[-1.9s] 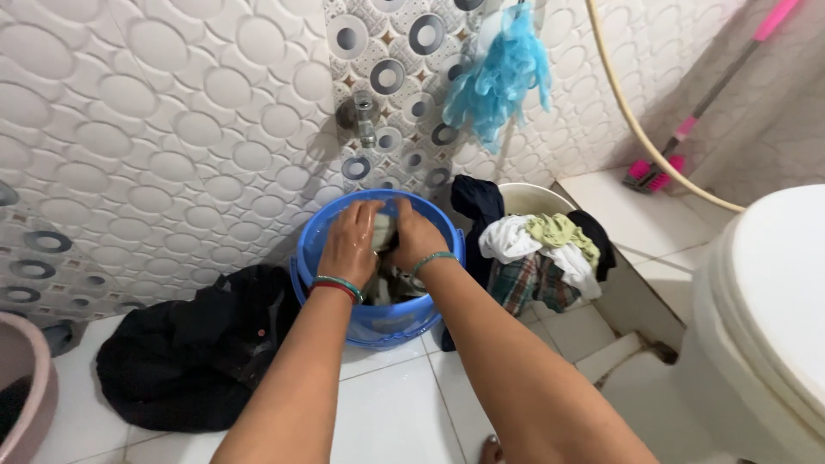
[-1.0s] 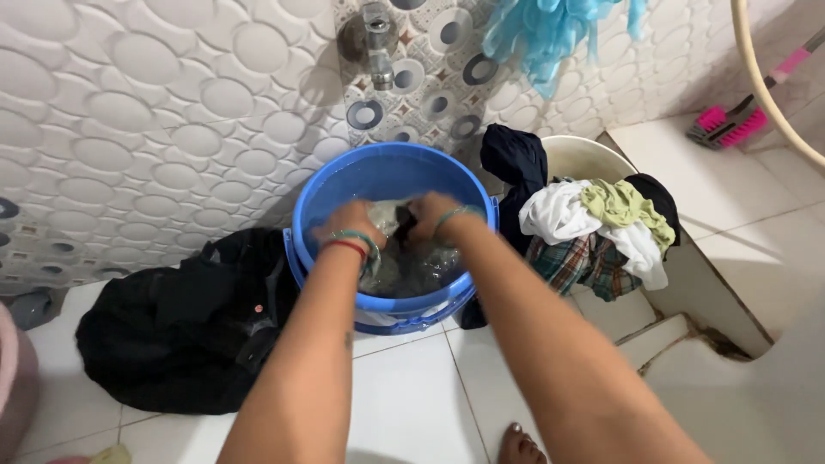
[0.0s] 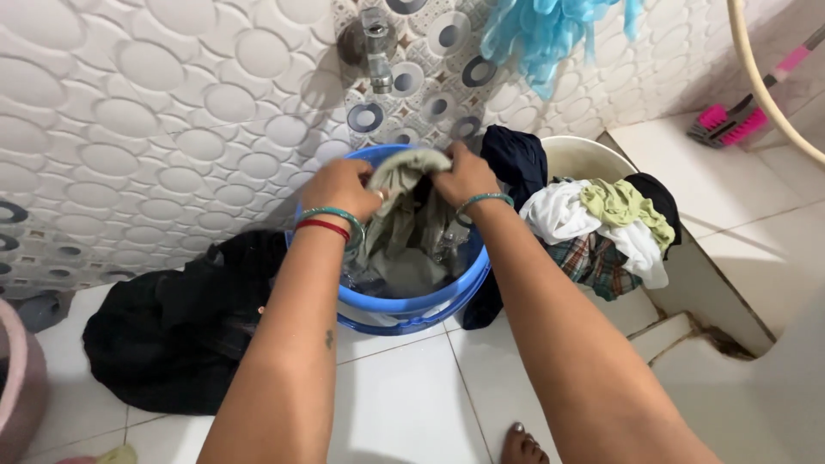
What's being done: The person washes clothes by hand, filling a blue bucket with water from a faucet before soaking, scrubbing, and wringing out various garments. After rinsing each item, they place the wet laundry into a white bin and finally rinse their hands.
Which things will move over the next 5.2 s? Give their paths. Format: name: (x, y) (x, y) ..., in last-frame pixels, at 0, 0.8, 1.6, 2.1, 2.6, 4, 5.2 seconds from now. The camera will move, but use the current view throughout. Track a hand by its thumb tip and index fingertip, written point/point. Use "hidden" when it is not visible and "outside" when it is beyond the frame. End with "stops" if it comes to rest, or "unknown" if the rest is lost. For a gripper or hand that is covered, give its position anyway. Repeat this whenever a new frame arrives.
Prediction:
olive green garment: (407, 213) (397, 244) (398, 238) (403, 226) (382, 241) (383, 203) (360, 200)
left hand: (385, 193)/(369, 176) (381, 262)/(356, 218) (345, 168)/(327, 182) (378, 252)/(383, 228) (363, 189)/(365, 172) (363, 161)/(363, 150) (340, 144)/(324, 141)
right hand: (431, 171)/(443, 153) (395, 223)/(408, 211) (399, 215)/(437, 193) (394, 268)/(377, 229) (373, 260)/(381, 208) (371, 226)/(401, 164) (351, 228)/(392, 184)

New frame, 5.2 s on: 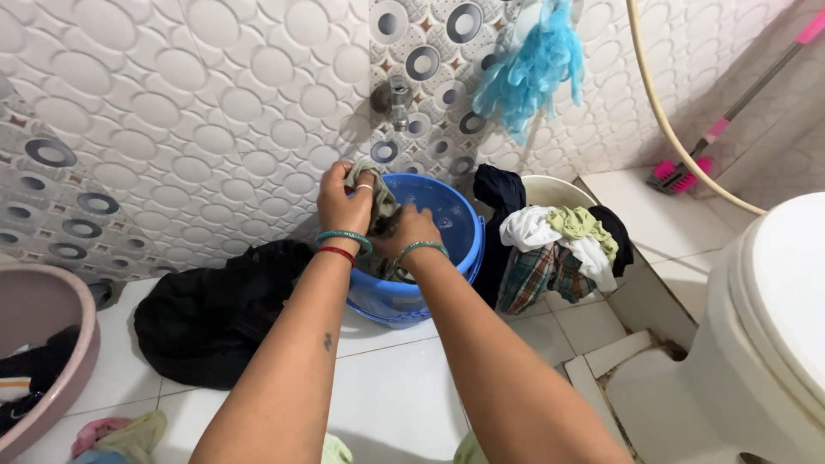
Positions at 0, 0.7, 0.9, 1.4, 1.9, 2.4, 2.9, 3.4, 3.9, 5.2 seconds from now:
olive green garment: (379, 219) (404, 205) (413, 199) (406, 222) (405, 206) (400, 209) (399, 236) (416, 217) (407, 204) (405, 216)
left hand: (368, 171)/(355, 168) (396, 191)/(389, 187) (395, 237)/(388, 225) (370, 188)/(383, 176) (390, 221)/(395, 203) (318, 185)/(316, 168) (365, 166)/(352, 161) (376, 202)/(353, 187) (318, 230)/(328, 243) (369, 176)/(350, 170)
right hand: (369, 244)/(406, 209) (417, 152)/(410, 158) (453, 135)/(443, 144) (465, 143)/(469, 149) (412, 134)/(400, 159) (495, 124)/(475, 125) (409, 222)/(419, 198) (471, 155)/(467, 145) (489, 123)/(497, 76) (434, 181)/(459, 164)

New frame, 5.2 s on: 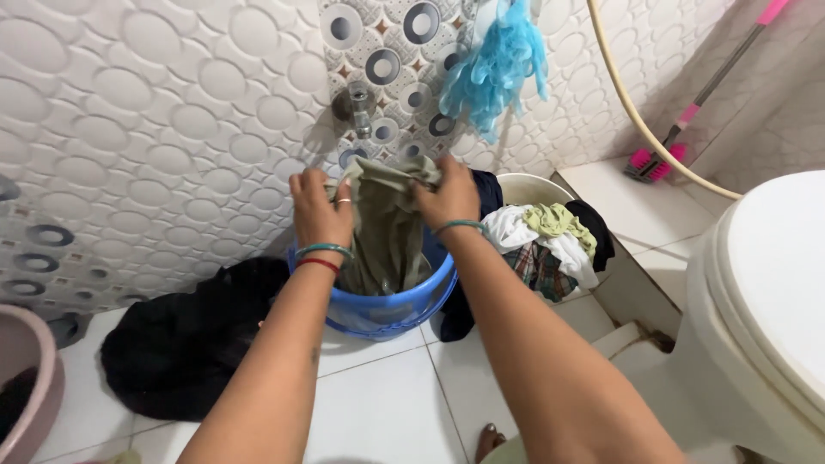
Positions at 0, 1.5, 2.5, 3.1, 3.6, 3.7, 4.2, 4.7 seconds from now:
olive green garment: (385, 222) (376, 202) (370, 260) (386, 258) (371, 190) (372, 205) (379, 272) (373, 298)
left hand: (346, 184)/(326, 179) (289, 115)/(295, 121) (383, 284)/(382, 270) (354, 209)/(346, 206) (308, 82)/(304, 83) (313, 118)/(309, 121) (358, 272)/(360, 260) (372, 308)/(366, 298)
right hand: (413, 185)/(437, 166) (417, 127)/(414, 120) (397, 294)/(399, 263) (406, 214)/(412, 207) (403, 95)/(408, 85) (404, 134)/(400, 122) (402, 284)/(390, 260) (400, 336)/(392, 322)

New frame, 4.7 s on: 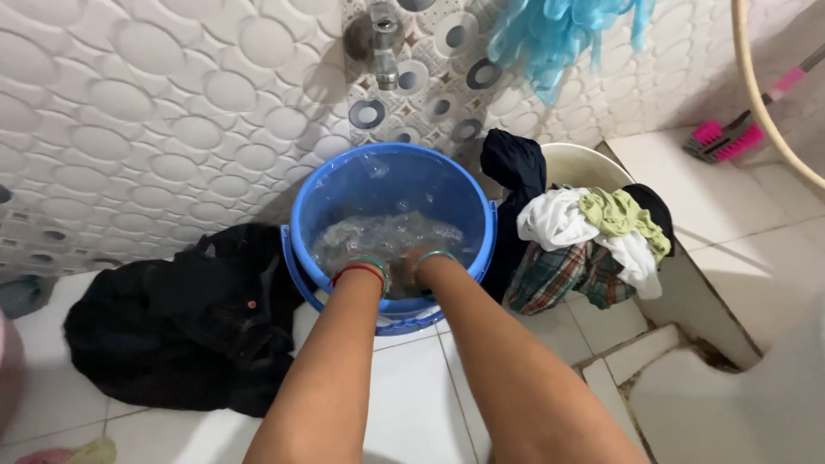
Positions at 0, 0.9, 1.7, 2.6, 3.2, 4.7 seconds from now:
olive green garment: (384, 245) (358, 241) (393, 235) (403, 242) (404, 258) (406, 252)
left hand: (383, 255)/(377, 244) (390, 254)/(393, 235) (361, 231)/(363, 215) (383, 233)/(378, 226) (402, 265)/(390, 253) (388, 172)/(388, 161)
right hand: (411, 287)/(403, 271) (403, 265)/(411, 238) (407, 252)/(407, 210) (424, 270)/(419, 253) (418, 268)/(428, 256) (401, 159)/(397, 141)

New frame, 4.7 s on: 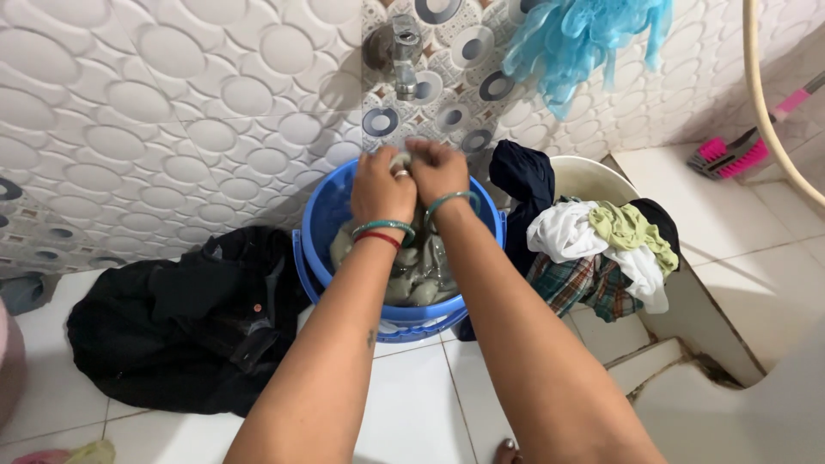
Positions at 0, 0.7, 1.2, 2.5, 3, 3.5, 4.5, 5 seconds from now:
olive green garment: (412, 251) (402, 227) (401, 259) (417, 209) (415, 201) (418, 254) (405, 258) (420, 250)
left hand: (399, 170)/(399, 160) (391, 239)/(401, 223) (390, 275)/(388, 267) (398, 152)/(359, 131) (408, 233)/(378, 219) (396, 280)/(387, 237) (388, 230)/(393, 215) (392, 268)/(391, 261)
right hand: (411, 159)/(408, 141) (395, 240)/(399, 225) (401, 283)/(408, 271) (414, 113)/(404, 111) (440, 116)/(439, 112) (395, 254)/(383, 230) (402, 246)/(394, 201) (411, 275)/(415, 260)

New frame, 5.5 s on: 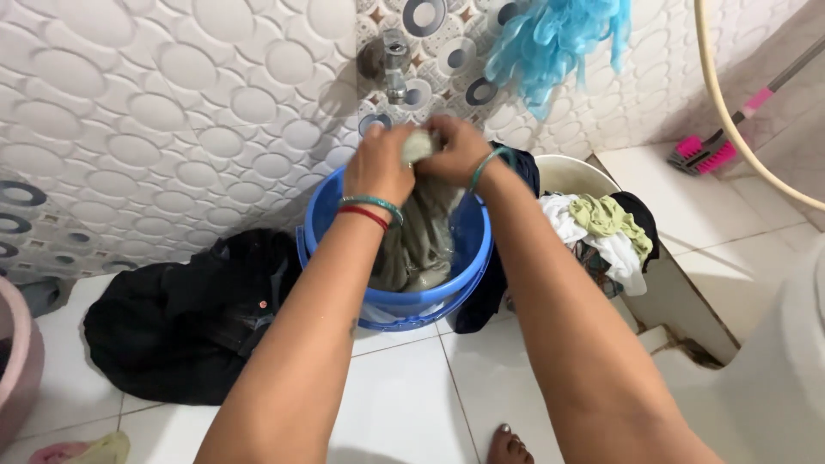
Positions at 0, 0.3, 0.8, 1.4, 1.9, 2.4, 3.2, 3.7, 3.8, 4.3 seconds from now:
olive green garment: (416, 222) (431, 168) (412, 236) (398, 231) (396, 247) (391, 243) (396, 253) (421, 247) (430, 228) (566, 145)
left hand: (403, 161)/(415, 131) (414, 90)/(434, 21) (395, 211)/(400, 180) (385, 274)/(380, 248) (379, 266)/(380, 209) (384, 247)/(374, 230) (391, 286)/(379, 265) (405, 212)/(407, 204) (418, 181)/(413, 170) (600, 73)/(562, 21)
right hand: (419, 167)/(423, 137) (428, 87)/(436, 46) (408, 225)/(419, 190) (406, 284)/(415, 265) (414, 260)/(411, 229) (385, 255)/(408, 241) (407, 288)/(413, 271) (438, 227)/(443, 228) (448, 198)/(451, 191) (632, 59)/(620, 30)

